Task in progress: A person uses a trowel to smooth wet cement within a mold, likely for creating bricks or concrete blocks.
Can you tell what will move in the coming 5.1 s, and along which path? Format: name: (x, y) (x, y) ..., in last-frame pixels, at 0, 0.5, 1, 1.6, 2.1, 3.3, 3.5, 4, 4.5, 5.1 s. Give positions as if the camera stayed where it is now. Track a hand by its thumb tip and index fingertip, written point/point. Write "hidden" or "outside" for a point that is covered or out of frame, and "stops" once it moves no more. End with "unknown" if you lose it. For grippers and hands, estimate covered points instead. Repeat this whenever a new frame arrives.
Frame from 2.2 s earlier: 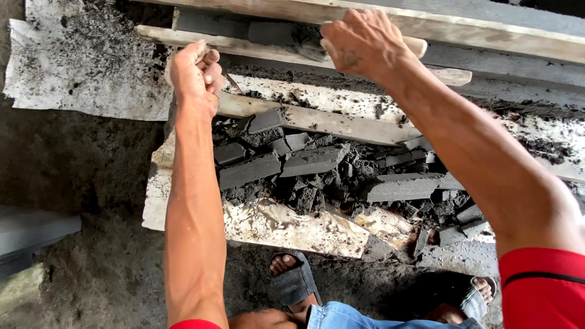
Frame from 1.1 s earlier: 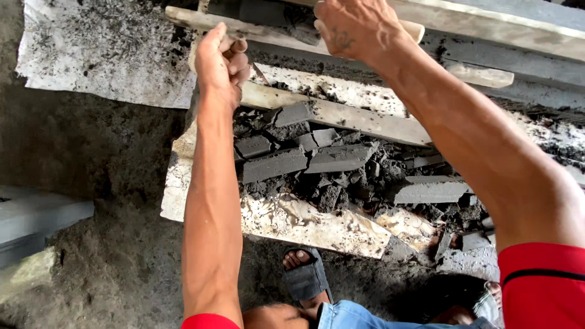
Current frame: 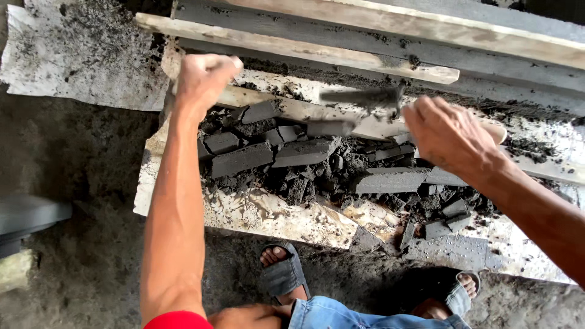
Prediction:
metal trowel with wooden handle: (382, 98) (390, 99) (346, 93) (256, 27) (315, 72) (240, 22) (237, 20) (222, 17) (241, 22) (317, 39)
left hand: (237, 69)/(229, 74) (243, 92)/(245, 95) (212, 31)/(201, 24) (216, 29)/(210, 29) (246, 63)/(253, 78) (190, 33)/(183, 24) (196, 40)/(185, 24) (185, 34)/(189, 30) (193, 42)/(187, 31) (201, 44)/(191, 33)
right hand: (415, 118)/(418, 121) (386, 117)/(391, 106) (367, 113)/(369, 111) (275, 23)/(284, 13) (339, 76)/(361, 86) (259, 15)/(276, 29) (261, 14)/(274, 19) (245, 16)/(251, 12) (259, 18)/(267, 17) (342, 35)/(348, 46)

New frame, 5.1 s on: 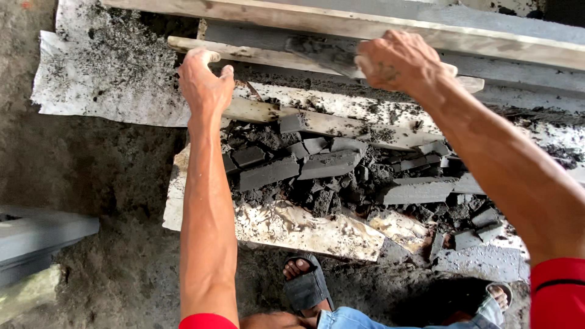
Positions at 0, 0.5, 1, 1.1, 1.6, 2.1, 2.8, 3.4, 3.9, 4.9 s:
metal trowel with wooden handle: (338, 57) (356, 57) (417, 67) (411, 70) (447, 72) (413, 120) (399, 65) (420, 135) (398, 78) (369, 58)
left hand: (225, 66)/(215, 57) (225, 67)/(216, 58) (227, 72)/(221, 65) (227, 73)/(221, 66) (230, 75)/(223, 68) (225, 71)/(215, 66) (224, 68)/(217, 65) (331, 108)/(322, 101) (289, 85)/(283, 74) (297, 82)/(286, 70)
right hand: (363, 52)/(369, 62) (392, 55)/(396, 64) (445, 67)/(449, 74) (439, 66)/(445, 72) (482, 71)/(486, 80) (449, 110)/(455, 113) (434, 61)/(447, 76) (462, 133)/(475, 149) (424, 78)/(444, 87) (395, 52)/(395, 48)

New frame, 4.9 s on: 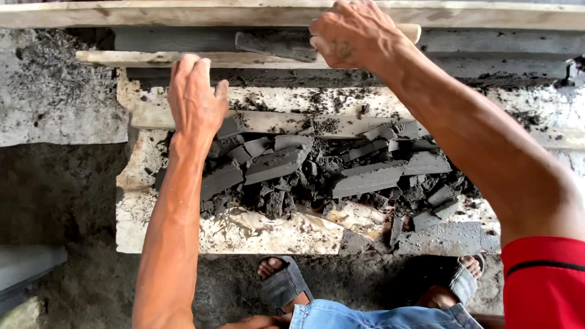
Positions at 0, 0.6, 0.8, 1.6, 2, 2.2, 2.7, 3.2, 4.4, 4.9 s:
metal trowel with wooden handle: (294, 48) (388, 52) (401, 53) (341, 30) (313, 21) (312, 17) (301, 19) (265, 17) (202, 22) (181, 21)
left hand: (225, 83)/(208, 73) (221, 87)/(205, 73) (223, 89)/(205, 70) (211, 81)/(198, 76) (213, 78)/(199, 74) (212, 77)/(198, 74) (211, 79)/(197, 74) (210, 80)/(197, 72) (196, 79)/(197, 79) (195, 82)/(192, 72)
right hand: (318, 38)/(321, 32) (417, 44)/(426, 47) (434, 46)/(437, 42) (367, 62)/(372, 57) (334, 52)/(341, 37) (332, 51)/(341, 36) (319, 51)/(328, 38) (288, 51)/(294, 37) (223, 54)/(236, 43) (197, 53)/(213, 45)

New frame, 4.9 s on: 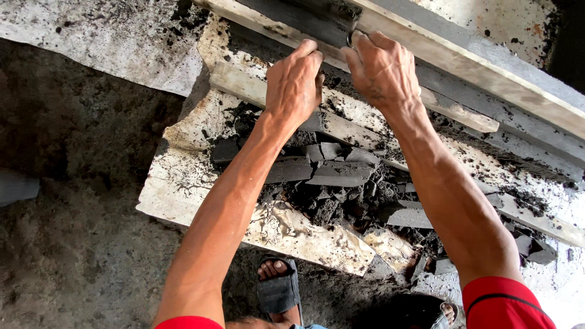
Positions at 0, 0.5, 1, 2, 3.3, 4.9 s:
metal trowel with wooden handle: (342, 11) (321, 9) (313, 16) (363, 71) (536, 114) (398, 80)
left hand: (311, 70)/(320, 60) (312, 75)/(316, 61) (268, 85)/(269, 73) (290, 68)/(284, 61) (351, 100)/(350, 86) unknown
right hand: (340, 47)/(354, 45) (319, 37)/(333, 37) (306, 38)/(325, 39) (386, 91)/(394, 85) (537, 143)/(542, 132) (430, 87)/(434, 95)

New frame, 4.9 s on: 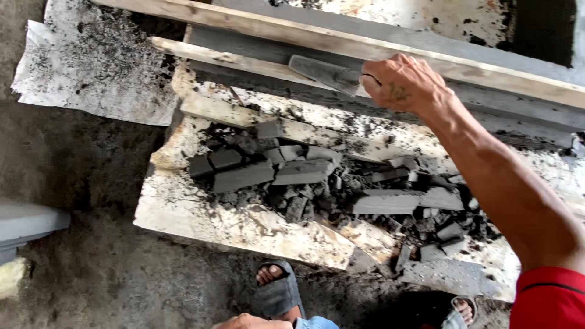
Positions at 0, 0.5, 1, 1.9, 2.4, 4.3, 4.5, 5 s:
metal trowel with wooden handle: (340, 78) (247, 51) (286, 59) (432, 98) (487, 115) outside (583, 99) (578, 100)
right hand: (368, 78)/(377, 85) (271, 49)/(281, 58) (306, 56)/(319, 60) (456, 96)/(455, 89) (514, 117)/(512, 107) outside outside outside

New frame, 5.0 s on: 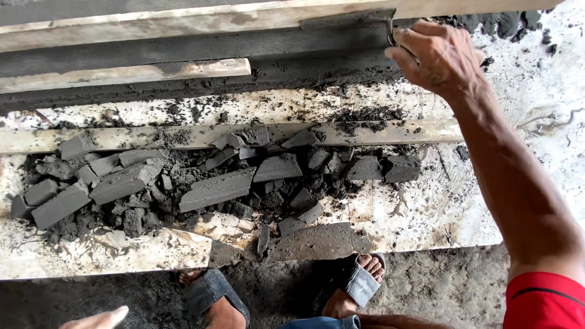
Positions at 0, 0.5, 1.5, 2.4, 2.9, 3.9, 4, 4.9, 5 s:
metal trowel with wooden handle: (370, 18) (279, 25) (259, 60) (269, 115) (297, 170) (45, 103) (30, 104) (156, 93) (172, 92)
short wooden strip: (108, 76) (108, 76) (108, 76) (129, 155) (164, 190) (184, 190) stops
left hand: (118, 326)/(112, 293) outside/(171, 298) (0, 198)/(7, 186) outside outside (130, 305)/(157, 293) (127, 304)/(157, 293) (155, 300)/(184, 290) (158, 297)/(183, 291)
right hand: (389, 48)/(399, 41) (302, 60)/(307, 39) (270, 107)/(290, 103) (271, 146)/(275, 122) (339, 191)/(324, 181) (60, 101)/(83, 100) (49, 100)/(69, 102) (173, 85)/(191, 89) (193, 84)/(210, 93)

